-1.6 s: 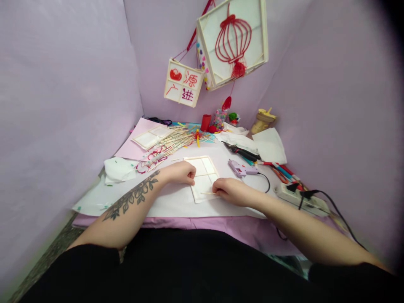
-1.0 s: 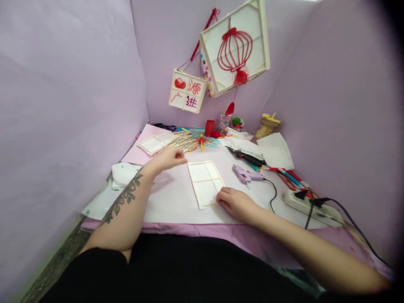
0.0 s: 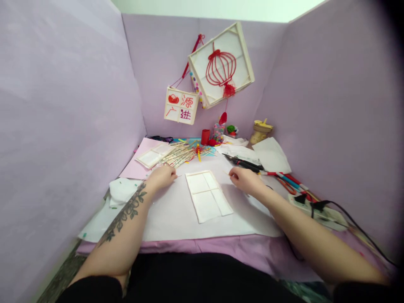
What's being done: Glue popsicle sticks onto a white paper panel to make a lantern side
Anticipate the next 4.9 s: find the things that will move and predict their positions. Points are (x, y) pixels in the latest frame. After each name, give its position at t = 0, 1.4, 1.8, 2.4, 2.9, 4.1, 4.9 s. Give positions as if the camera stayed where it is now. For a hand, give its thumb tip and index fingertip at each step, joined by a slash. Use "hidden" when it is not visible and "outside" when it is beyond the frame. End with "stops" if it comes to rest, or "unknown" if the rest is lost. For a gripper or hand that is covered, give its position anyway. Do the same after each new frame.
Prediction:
thin wooden stick: hidden (216, 174) (212, 193) (212, 206) (214, 214) hidden hidden
left hand: (175, 176)/(173, 179) (182, 178)/(181, 180) (185, 179)/(184, 181) (199, 198)/(192, 195) (204, 210)/(196, 204) (203, 207)/(197, 204) (201, 206)/(197, 204)
right hand: (233, 177)/(231, 177) (220, 178)/(222, 177) (223, 198)/(220, 200) (223, 206)/(219, 210) (222, 213)/(221, 218) (209, 212)/(208, 214) (208, 214)/(207, 214)

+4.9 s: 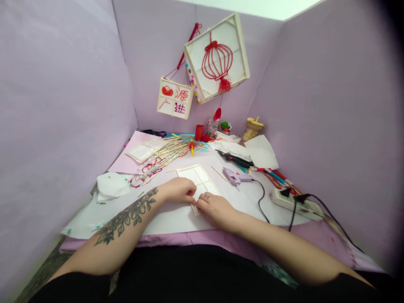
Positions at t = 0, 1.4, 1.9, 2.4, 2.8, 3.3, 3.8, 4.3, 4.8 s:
thin wooden stick: hidden hidden (202, 202) (213, 200) stops
left hand: (193, 201)/(189, 198) (192, 200)/(187, 198) (195, 197)/(192, 197) (212, 198)/(210, 197) (209, 197)/(211, 200) (206, 197)/(208, 201) stops
right hand: (200, 209)/(199, 209) (198, 206)/(195, 207) (222, 183)/(218, 185) (221, 200)/(216, 194) (220, 200)/(215, 193) (220, 200)/(215, 194) (220, 201)/(215, 194) (220, 201)/(214, 196) (220, 201)/(214, 197)

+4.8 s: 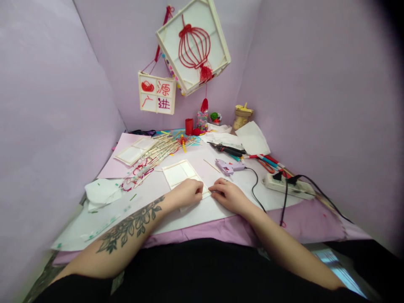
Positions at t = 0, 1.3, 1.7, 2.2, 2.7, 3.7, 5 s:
thin wooden stick: (206, 193) hidden hidden hidden hidden (195, 199) (193, 199)
left hand: (199, 194)/(200, 198) (199, 199)/(199, 197) (198, 200)/(199, 198) (178, 205)/(182, 206) (179, 205)/(181, 208) (180, 204)/(179, 205) (179, 205)/(180, 204)
right hand: (213, 194)/(207, 191) (192, 212)/(185, 210) (188, 206)/(185, 206) (186, 206)/(187, 207) (188, 205)/(184, 205) (190, 211)/(180, 206) (210, 193)/(207, 194)

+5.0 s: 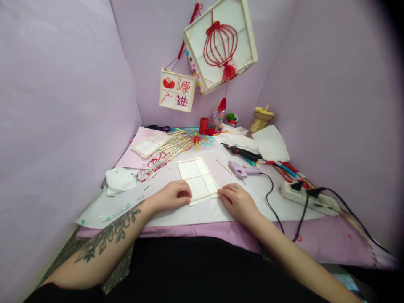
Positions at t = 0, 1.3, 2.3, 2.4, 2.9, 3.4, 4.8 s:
thin wooden stick: (204, 197) (203, 199) (214, 197) (213, 196) (214, 197) (213, 196) (202, 199)
left hand: (190, 200)/(190, 200) (189, 202)/(190, 201) (210, 196)/(211, 199) (210, 196)/(211, 200) (209, 196)/(210, 200) (208, 196)/(210, 199) (189, 200)/(187, 198)

